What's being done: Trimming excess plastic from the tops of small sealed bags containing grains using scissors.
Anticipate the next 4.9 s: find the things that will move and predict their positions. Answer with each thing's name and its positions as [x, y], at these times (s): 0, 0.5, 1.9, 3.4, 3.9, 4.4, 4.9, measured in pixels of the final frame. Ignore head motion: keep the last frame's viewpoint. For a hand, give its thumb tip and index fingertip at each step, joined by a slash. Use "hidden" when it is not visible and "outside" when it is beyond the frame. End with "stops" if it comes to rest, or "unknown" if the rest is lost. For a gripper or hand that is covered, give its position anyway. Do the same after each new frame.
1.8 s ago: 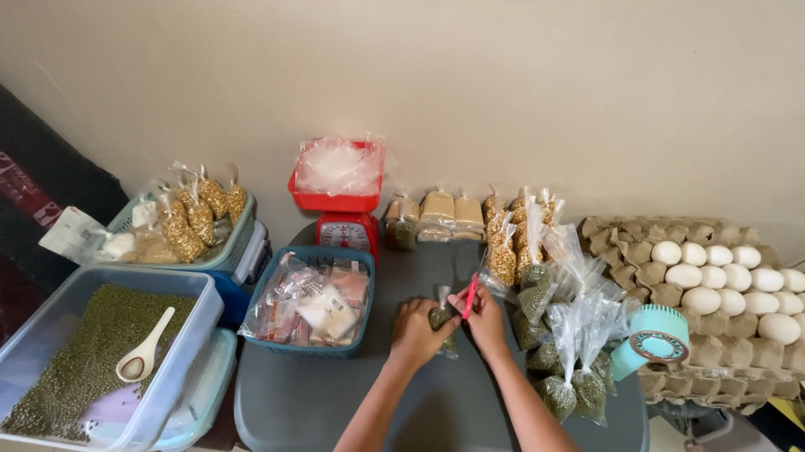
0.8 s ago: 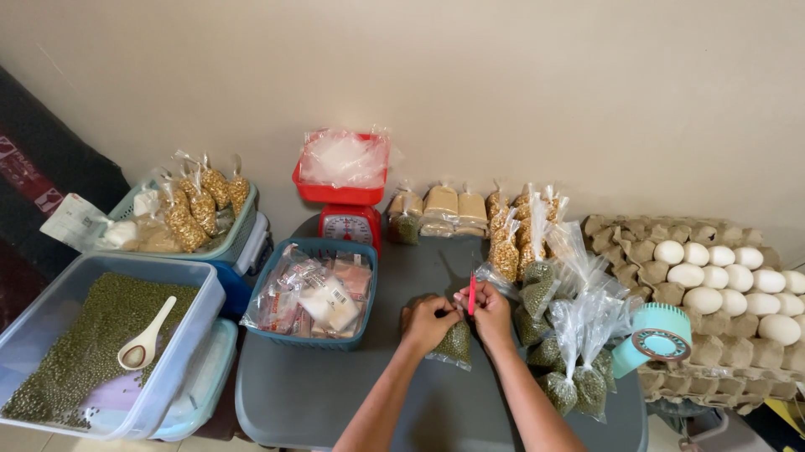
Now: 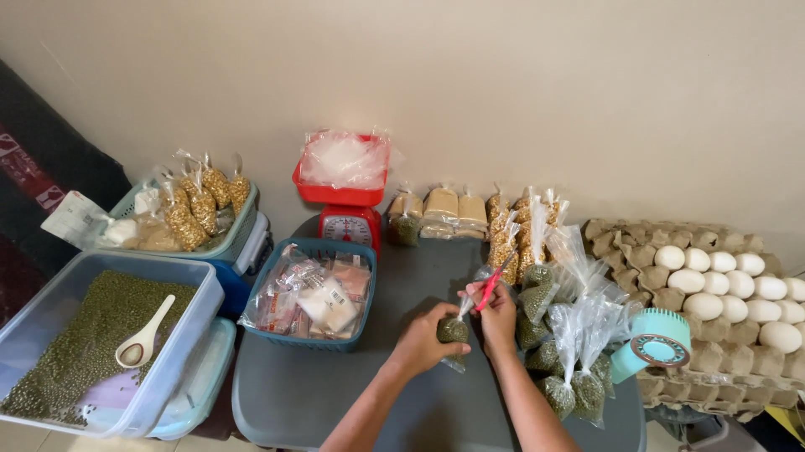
red-handled scissors: [488, 289] [491, 288] [489, 291] [471, 289] [478, 289] [487, 297] [491, 285]
small bag of green mung beans: [453, 331] [418, 241] [410, 239] stops
small bag of green mung beans: [537, 300] [537, 300] [537, 300] [534, 292] [454, 279] [458, 311] [463, 331]
left hand: [468, 351]/[460, 316] [428, 257]/[416, 234] [408, 243]/[390, 218] [533, 305]/[531, 273] [463, 292]/[433, 286] [472, 326]/[460, 297] [466, 305]/[469, 306]

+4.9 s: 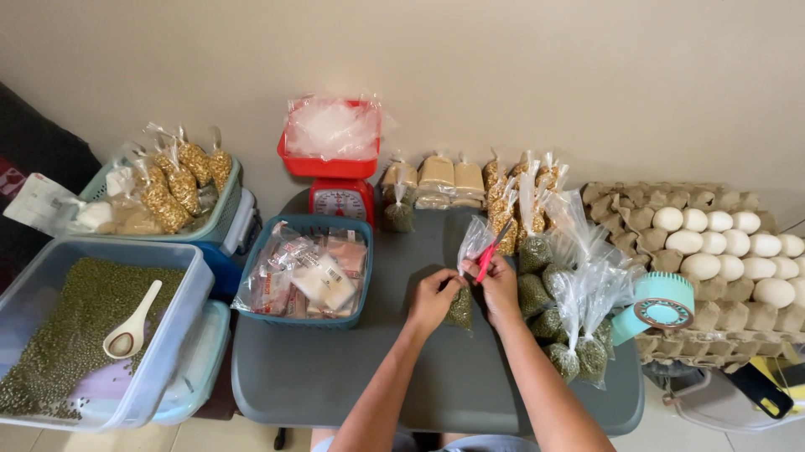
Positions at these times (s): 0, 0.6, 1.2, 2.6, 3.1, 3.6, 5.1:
red-handled scissors: [487, 259] [480, 252] [477, 250] [479, 242] [482, 246] [499, 255] [492, 253]
left hand: [461, 280]/[465, 280] [457, 271]/[461, 277] [459, 275]/[463, 278] [460, 274]/[464, 285] [451, 273]/[459, 279] [444, 278]/[438, 259] [482, 324]/[455, 279]
right hand: [461, 263]/[474, 261] [459, 253]/[466, 251] [455, 253]/[462, 249] [457, 246]/[462, 250] [464, 244]/[465, 249] [496, 245]/[478, 243] [486, 247]/[467, 249]

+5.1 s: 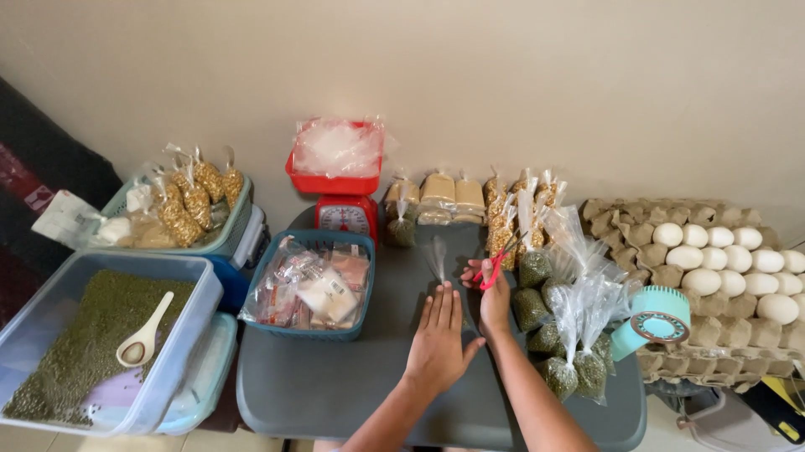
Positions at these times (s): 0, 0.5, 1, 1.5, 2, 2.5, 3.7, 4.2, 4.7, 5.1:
red-handled scissors: [493, 267] [495, 269] [493, 269] [480, 271] [472, 267] [490, 275] [467, 277] stops
small bag of green mung beans: [463, 319] [457, 313] [451, 307] [446, 310] [440, 315] stops
left hand: [484, 337]/[457, 292] [476, 331]/[464, 288] [440, 290]/[430, 276] [440, 278]/[432, 273] [433, 281]/[443, 262] [436, 285]/[444, 259] [441, 295]/[445, 257] stops
right hand: [487, 262]/[469, 263] [490, 259]/[472, 260] [487, 260]/[470, 262] [472, 263]/[461, 266] [458, 263]/[451, 274] [492, 288]/[506, 298] [473, 289]/[480, 290] stops

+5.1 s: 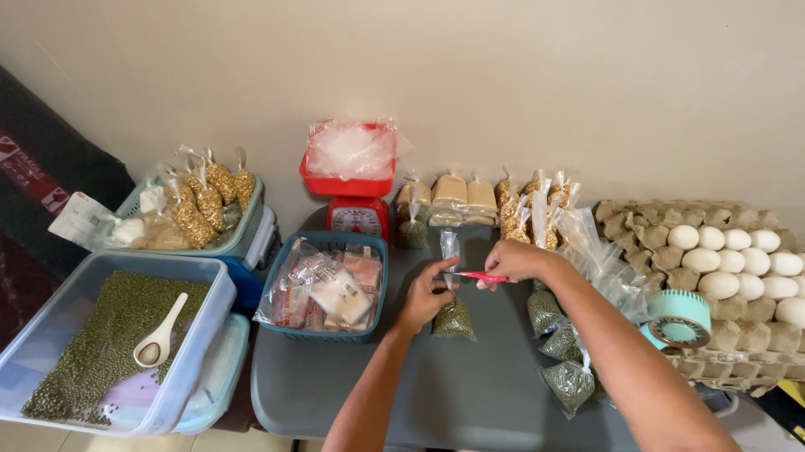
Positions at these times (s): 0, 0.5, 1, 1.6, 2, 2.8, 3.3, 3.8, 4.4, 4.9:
small bag of green mung beans: [452, 319] [452, 319] [452, 319] [448, 315] [448, 315] [448, 315] [448, 315] [448, 315] [455, 319] [457, 294]
clear plastic offcut: hidden hidden [432, 239] [371, 224] [313, 195] hidden hidden hidden hidden hidden
left hand: [451, 298]/[457, 258] [452, 297]/[457, 257] [452, 283]/[446, 251] [366, 243]/[357, 232] [309, 212]/[301, 211] [373, 142]/[364, 120] [376, 171]/[361, 161] [385, 128]/[374, 118] [478, 309]/[437, 296] [475, 302]/[448, 284]
right hand: [484, 287]/[490, 290] [477, 287]/[486, 291] [489, 284]/[493, 292] [462, 274]/[470, 276] [463, 273]/[470, 275] [461, 273]/[471, 275] [462, 276]/[471, 278] [463, 275]/[472, 279] [468, 270]/[475, 277] [470, 269]/[476, 278]

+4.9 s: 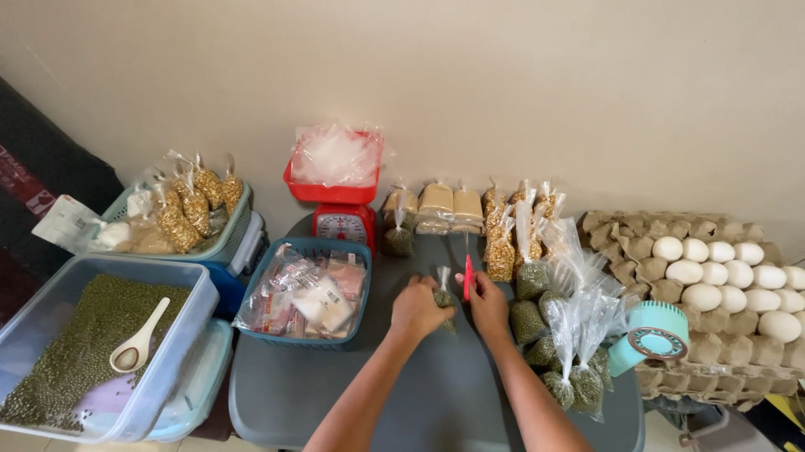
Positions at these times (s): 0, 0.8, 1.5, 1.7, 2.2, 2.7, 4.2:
red-handled scissors: [468, 274] [470, 273] [468, 274] [468, 273] [468, 276] [468, 276] [441, 278]
small bag of green mung beans: [444, 303] [433, 225] stops
left hand: [461, 311]/[435, 292] [445, 233]/[425, 211] [444, 253]/[443, 230] [443, 257]/[440, 229] [453, 268]/[442, 258] [439, 248]/[436, 244] [539, 332]/[525, 301]
right hand: [457, 277]/[463, 287] [459, 276]/[464, 290] [457, 277]/[464, 288] [457, 277]/[464, 289] [457, 280]/[463, 291] [457, 279]/[465, 294] [516, 321]/[509, 323]

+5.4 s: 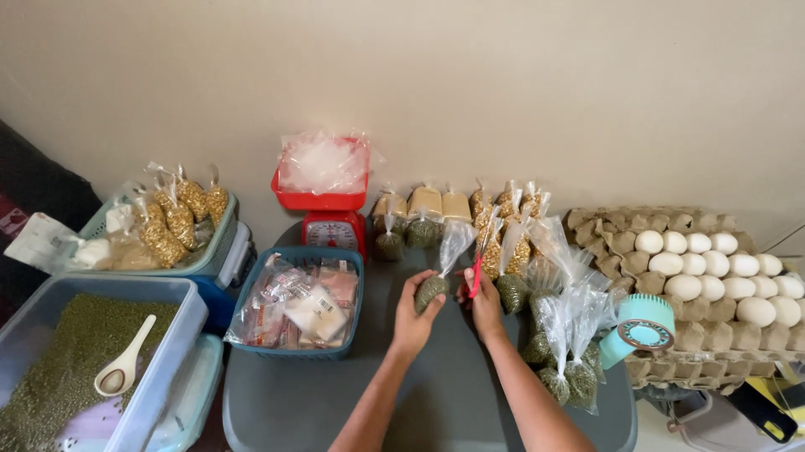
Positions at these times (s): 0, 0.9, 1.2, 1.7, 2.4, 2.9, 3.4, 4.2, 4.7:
red-handled scissors: [477, 272] [470, 278] [473, 278] [471, 278] [467, 277] [471, 274] [473, 272] [468, 257] [468, 236]
small bag of green mung beans: [431, 293] [452, 328] [455, 336] [454, 333] stops
left hand: [442, 296]/[429, 272] [444, 306]/[442, 293] [460, 312]/[445, 293] [479, 356]/[465, 315] [434, 297]/[429, 280] [452, 306]/[444, 287] [453, 307]/[447, 292] [453, 305]/[440, 296] [450, 303]/[436, 296]
right hand: [467, 267]/[456, 274] [449, 285]/[460, 284] [456, 283]/[466, 280] [453, 285]/[458, 283] [447, 285]/[456, 281] [451, 281]/[461, 277] [452, 279]/[463, 273] [440, 265]/[456, 260] [442, 244]/[459, 238]

